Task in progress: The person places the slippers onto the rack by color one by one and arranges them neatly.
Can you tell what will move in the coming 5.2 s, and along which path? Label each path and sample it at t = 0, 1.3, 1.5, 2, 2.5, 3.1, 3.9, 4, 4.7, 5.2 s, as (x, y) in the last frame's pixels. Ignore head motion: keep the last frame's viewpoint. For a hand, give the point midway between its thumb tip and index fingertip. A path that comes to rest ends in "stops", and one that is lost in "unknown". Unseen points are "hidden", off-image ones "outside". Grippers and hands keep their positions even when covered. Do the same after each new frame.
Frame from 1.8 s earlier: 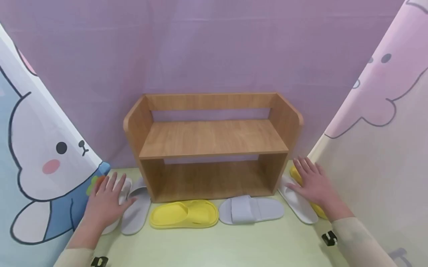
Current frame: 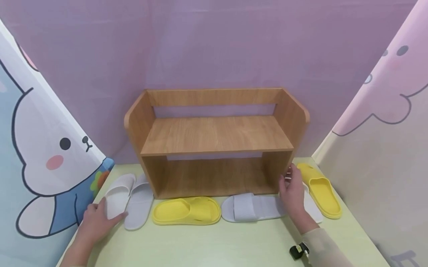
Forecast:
white slipper: (118, 197) (115, 191) (114, 182) (110, 167) (107, 155) (96, 135) (122, 123) (129, 123) (161, 126) (168, 129)
left hand: (112, 207) (107, 202) (106, 194) (104, 183) (101, 172) (90, 152) (112, 140) (118, 139) (154, 140) (162, 141)

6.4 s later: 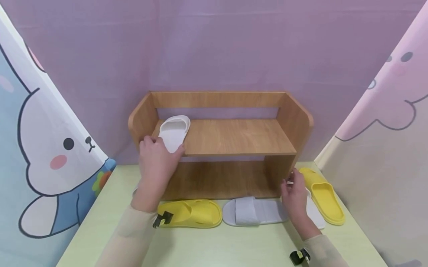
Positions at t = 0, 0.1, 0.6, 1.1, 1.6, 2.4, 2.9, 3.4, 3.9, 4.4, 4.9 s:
left hand: (169, 147) (169, 147) (169, 147) (169, 146) (157, 142) (145, 157) (141, 167) (147, 176) (148, 179) stops

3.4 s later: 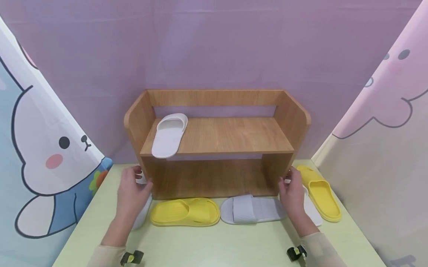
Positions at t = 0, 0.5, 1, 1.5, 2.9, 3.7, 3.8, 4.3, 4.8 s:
white slipper: (308, 206) (308, 206) (308, 206) (308, 206) (308, 206) (293, 195) (293, 195) (293, 193) (300, 177)
right hand: (283, 173) (283, 173) (283, 173) (284, 173) (302, 203) (300, 211) (300, 212) (301, 207) (306, 195)

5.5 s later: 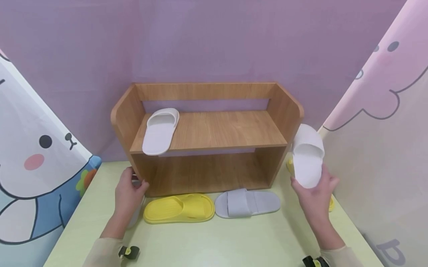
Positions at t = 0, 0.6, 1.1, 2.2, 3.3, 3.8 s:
white slipper: (308, 155) (319, 141) (321, 134) (246, 134) (204, 128) (197, 126)
right hand: (304, 171) (312, 159) (314, 153) (248, 149) (205, 140) (197, 137)

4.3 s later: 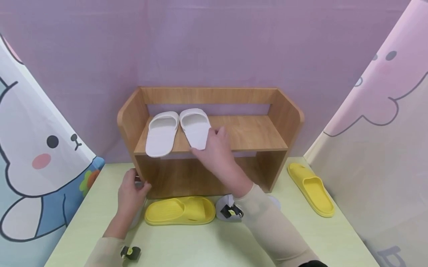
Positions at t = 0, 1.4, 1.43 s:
white slipper: (196, 129) (187, 132) (187, 132)
right hand: (198, 142) (185, 151) (185, 151)

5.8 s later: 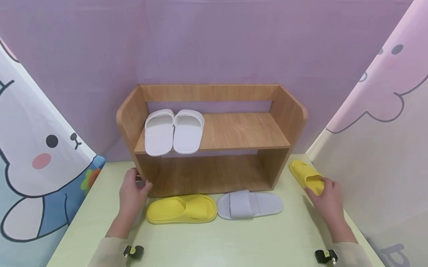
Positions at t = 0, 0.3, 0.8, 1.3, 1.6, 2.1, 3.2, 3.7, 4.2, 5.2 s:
yellow slipper: (312, 183) (312, 183) (313, 184) (312, 184) (311, 183) (312, 173) (324, 141) (330, 134) (325, 131) (280, 127)
right hand: (313, 185) (317, 187) (318, 191) (318, 192) (317, 192) (315, 184) (323, 158) (326, 155) (321, 153) (284, 147)

